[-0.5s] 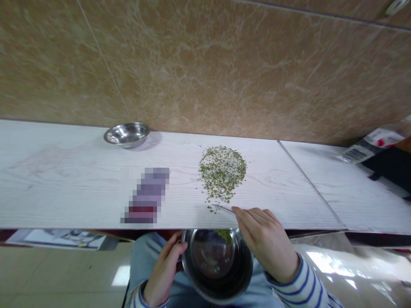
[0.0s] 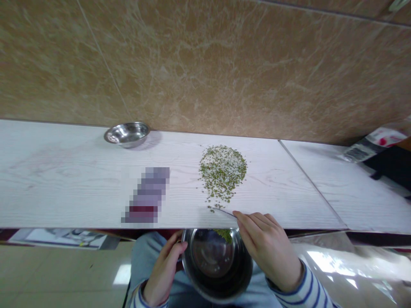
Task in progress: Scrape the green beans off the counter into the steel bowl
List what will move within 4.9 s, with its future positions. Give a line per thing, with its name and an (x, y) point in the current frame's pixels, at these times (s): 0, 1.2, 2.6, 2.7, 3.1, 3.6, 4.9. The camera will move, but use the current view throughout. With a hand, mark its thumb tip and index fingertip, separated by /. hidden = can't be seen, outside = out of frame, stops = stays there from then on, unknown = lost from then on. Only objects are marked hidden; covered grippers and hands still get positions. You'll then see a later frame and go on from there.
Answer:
large steel bowl: (217, 264) (216, 264) (215, 264) (212, 266) (206, 267) (207, 268) (210, 268)
left hand: (184, 239)/(187, 232) (183, 240)/(187, 232) (182, 240)/(186, 233) (179, 242)/(182, 234) (172, 246)/(176, 237) stops

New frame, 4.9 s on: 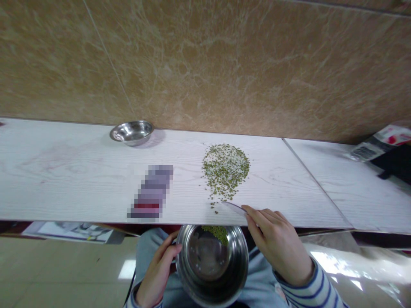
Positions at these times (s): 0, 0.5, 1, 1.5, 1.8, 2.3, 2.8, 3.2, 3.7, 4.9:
small metal knife: (235, 206) (227, 206) (228, 209) (232, 206) (230, 203) (227, 202) (228, 198) (228, 197) (222, 200) (212, 216)
right hand: (249, 215)/(241, 208) (241, 215)/(233, 206) (243, 218)/(234, 210) (245, 215)/(237, 207) (243, 211)/(235, 203) (240, 209)/(232, 202) (240, 204)/(232, 197) (239, 203)/(231, 197) (235, 205)/(227, 199) (227, 215)/(218, 215)

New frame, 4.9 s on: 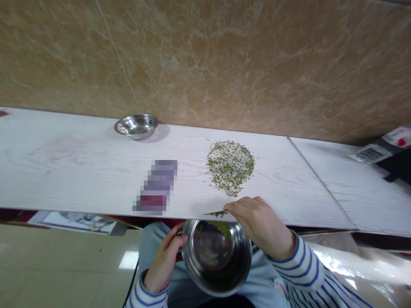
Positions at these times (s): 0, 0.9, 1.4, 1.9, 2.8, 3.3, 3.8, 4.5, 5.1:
large steel bowl: (216, 255) (220, 259) (210, 265) (213, 261) (225, 250) (228, 248) (229, 249) (231, 250) (232, 252)
small metal knife: (217, 212) (228, 207) (236, 206) (255, 197) (255, 166) (262, 159) (257, 166) (264, 168) (265, 174)
left hand: (185, 233)/(190, 224) (188, 236)/(193, 227) (179, 243)/(182, 236) (182, 239)/(185, 233) (193, 227)/(195, 222) (195, 225)/(194, 224) unknown
right hand: (232, 212)/(223, 211) (243, 215)/(234, 210) (254, 212)/(245, 207) (272, 206)/(264, 199) (265, 171)/(260, 169) (273, 163)/(269, 161) (268, 172)/(264, 169) (275, 174)/(269, 171) (277, 180)/(271, 176)

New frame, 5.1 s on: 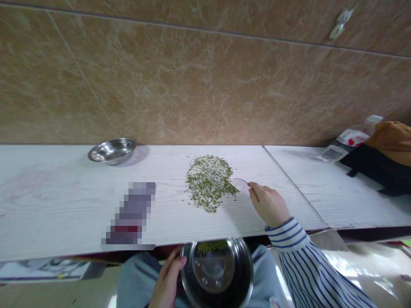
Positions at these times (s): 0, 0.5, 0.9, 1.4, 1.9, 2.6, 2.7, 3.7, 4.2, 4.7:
small metal knife: (242, 184) (239, 191) (239, 194) (242, 193) (241, 201) (240, 207) (239, 210) (237, 219) (233, 220) (228, 221)
right hand: (252, 189)/(248, 185) (249, 196)/(244, 192) (249, 203)/(243, 196) (252, 201)/(246, 196) (251, 208)/(244, 202) (251, 215)/(243, 210) (252, 218)/(244, 213) (250, 228)/(242, 221) (246, 230)/(238, 223) (241, 229)/(233, 223)

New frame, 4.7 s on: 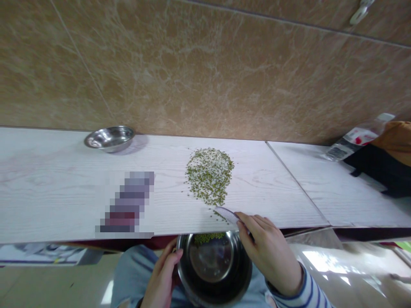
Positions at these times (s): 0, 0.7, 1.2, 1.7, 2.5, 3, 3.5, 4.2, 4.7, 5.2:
large steel bowl: (214, 268) (213, 268) (211, 272) (213, 274) (213, 276) (205, 275) (197, 279) (197, 271) (199, 263) (199, 261)
small metal knife: (228, 214) (221, 212) (213, 216) (213, 223) (213, 227) (205, 216) (201, 231) (216, 185) (204, 173) (196, 181)
left hand: (180, 247)/(180, 238) (179, 246)/(179, 238) (175, 249)/(178, 239) (177, 251)/(180, 241) (177, 253)/(182, 241) (167, 255)/(173, 244) (158, 259)/(164, 249) (159, 254)/(167, 245) (160, 249)/(167, 242) (162, 245)/(168, 239)
right hand: (241, 223)/(233, 216) (234, 218)/(226, 211) (227, 221)/(218, 216) (229, 226)/(219, 222) (227, 234)/(219, 228) (218, 221)/(211, 214) (216, 234)/(208, 231) (224, 191)/(220, 187) (213, 176)/(210, 176) (210, 181)/(205, 182)

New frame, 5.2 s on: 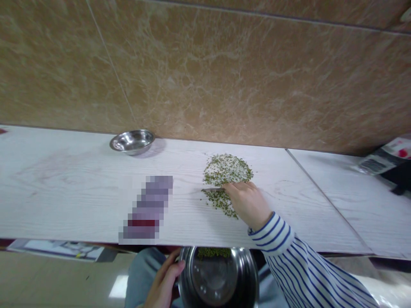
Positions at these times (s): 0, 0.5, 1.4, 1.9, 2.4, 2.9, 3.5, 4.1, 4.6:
large steel bowl: (218, 279) (219, 280) (222, 283) (222, 283) (222, 285) (222, 285) (222, 288) (224, 289) (224, 291)
small metal knife: (215, 189) (218, 189) (221, 199) (215, 210) (220, 213) (223, 216) (228, 226) (233, 234) (235, 238)
right hand: (230, 191)/(224, 191) (231, 193)/(226, 191) (235, 206)/(229, 204) (229, 218)/(222, 215) (235, 222)/(227, 217) (237, 228)/(229, 223) (244, 238)/(234, 231) (249, 246)/(239, 239) (253, 253)/(241, 244)

